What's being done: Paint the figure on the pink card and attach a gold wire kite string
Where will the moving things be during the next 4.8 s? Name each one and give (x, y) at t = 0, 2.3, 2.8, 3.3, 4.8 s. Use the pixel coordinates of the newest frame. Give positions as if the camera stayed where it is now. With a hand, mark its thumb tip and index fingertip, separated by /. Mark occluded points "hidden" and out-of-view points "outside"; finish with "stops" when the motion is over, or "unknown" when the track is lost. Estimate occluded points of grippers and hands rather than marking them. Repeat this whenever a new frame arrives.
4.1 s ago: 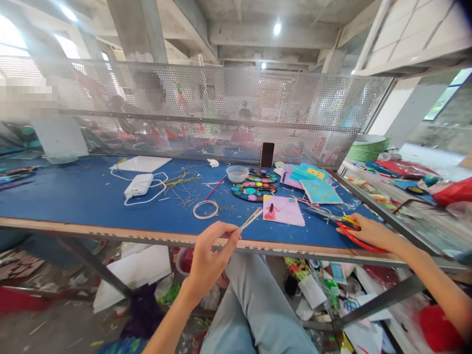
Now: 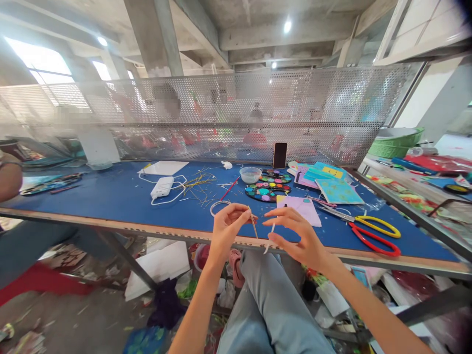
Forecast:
gold wire piece: (254, 225) (236, 220) (236, 221) (248, 208) (284, 192)
left hand: (252, 211)/(249, 212) (235, 210)/(235, 211) (234, 209)/(234, 211) (245, 197)/(244, 199) (286, 191)/(285, 194)
right hand: (269, 234)/(264, 227) (243, 187)/(244, 180) (243, 186)/(244, 180) (246, 174)/(250, 179) (285, 188)/(283, 191)

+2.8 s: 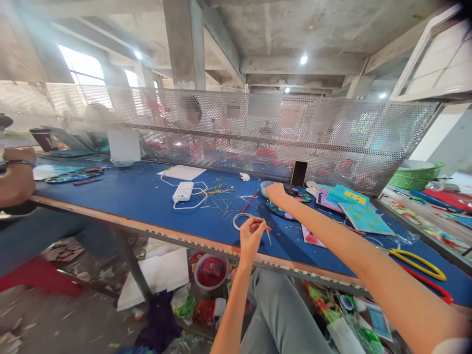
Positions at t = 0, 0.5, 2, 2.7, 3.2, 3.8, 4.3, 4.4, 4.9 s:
gold wire piece: (268, 234) (283, 222) (317, 210) (317, 205) (317, 204) (319, 201) stops
left hand: (267, 221)/(266, 223) (282, 210)/(278, 212) (321, 210)/(317, 212) (320, 208)/(315, 211) (320, 208)/(314, 210) (310, 199)/(305, 205) (302, 193)/(294, 199) (301, 192)/(295, 197) (278, 187)/(276, 186)
right hand: (266, 199)/(268, 192) (276, 187)/(277, 192) (319, 206)/(315, 209) (317, 206)/(313, 209) (317, 207)/(313, 210) (319, 203)/(314, 206) (322, 201)/(318, 204) stops

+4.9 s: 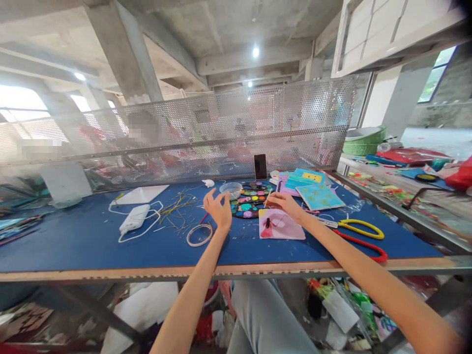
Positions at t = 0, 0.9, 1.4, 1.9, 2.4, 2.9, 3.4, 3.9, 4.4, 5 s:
gold wire piece: (268, 198) (262, 204) (262, 207) (259, 212) (257, 214) (265, 252) (282, 274) (284, 281) stops
left hand: (227, 194)/(226, 193) (262, 208)/(260, 208) (263, 209)/(262, 210) (263, 209)/(262, 211) (263, 209)/(263, 211) (268, 245)/(268, 247) (282, 275)/(280, 289) (284, 281)/(280, 296) (290, 285)/(283, 298) (290, 282)/(285, 296)
right hand: (267, 198)/(267, 201) (263, 202)/(263, 204) (262, 206)/(262, 207) (263, 206)/(261, 207) (262, 207)/(261, 208) (275, 234)/(270, 238) (282, 272)/(281, 274) (284, 279)/(283, 279) (285, 282)/(285, 283) (288, 279)/(286, 282)

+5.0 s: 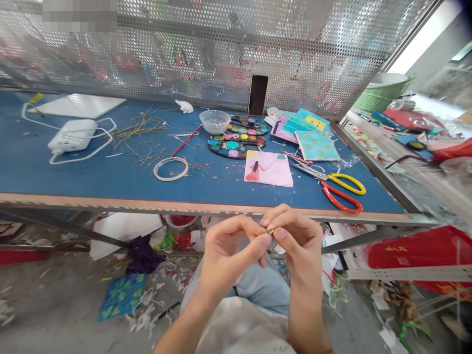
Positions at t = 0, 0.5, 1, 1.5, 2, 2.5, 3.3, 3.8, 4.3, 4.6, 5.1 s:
left hand: (274, 233)/(264, 245) (272, 233)/(266, 245) (274, 234)/(262, 247) (274, 236)/(260, 250) (275, 243)/(271, 242) (271, 239)/(263, 250) (270, 240)/(264, 249) (272, 241)/(269, 249) (270, 239)/(272, 251) (271, 239)/(269, 250) (270, 245)/(266, 248)

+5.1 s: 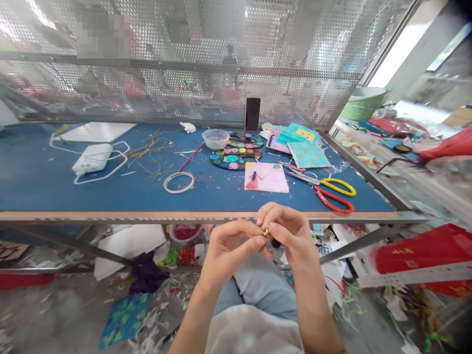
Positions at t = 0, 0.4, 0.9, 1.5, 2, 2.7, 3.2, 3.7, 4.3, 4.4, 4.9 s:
gold wire piece: (265, 232) (259, 219) (256, 217) (247, 211) (248, 216) (239, 206) (218, 195) (225, 193) (221, 189) (218, 191) (215, 193)
short white tape backing strip: hidden hidden hidden hidden hidden (245, 202) (232, 206) stops
left hand: (268, 237)/(266, 241) (259, 227)/(259, 224) (250, 230)/(245, 231) (242, 223)/(241, 228) (243, 225)/(241, 229) (235, 219)/(237, 224) (221, 210)/(223, 217) (222, 208)/(219, 204) (221, 207)/(218, 199) (222, 207)/(218, 201) (216, 208)/(215, 207)
right hand: (267, 224)/(265, 232) (266, 209)/(265, 219) (269, 200)/(266, 209) (261, 197)/(250, 204) (256, 197)/(248, 209) (248, 199)/(245, 207) (245, 201)/(242, 209) stops

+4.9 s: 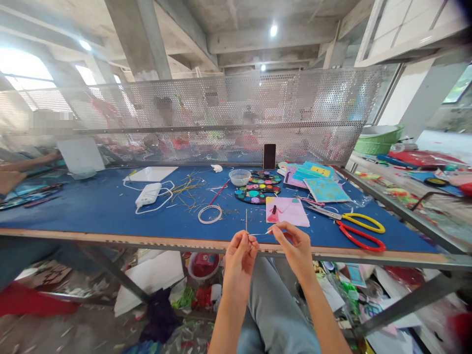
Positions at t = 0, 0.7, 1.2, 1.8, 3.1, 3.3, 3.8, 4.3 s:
gold wire piece: (246, 221) (224, 221) (219, 224) (278, 194) (288, 200) (289, 196) (289, 204) (290, 204)
short white tape backing strip: (260, 234) (261, 235) hidden hidden (279, 189) stops
left hand: (248, 235)/(246, 234) (231, 230)/(232, 231) (225, 233)/(224, 234) (275, 199)/(272, 201) (282, 206)/(287, 202) (282, 205)/(287, 196) (280, 208)/(284, 206) (278, 208)/(283, 208)
right hand: (273, 227)/(269, 234) (270, 226)/(267, 232) (249, 209)/(245, 208) (301, 188)/(300, 194) (296, 194)/(297, 198) (296, 192)/(298, 197) (297, 196)/(298, 201) (295, 197)/(297, 201)

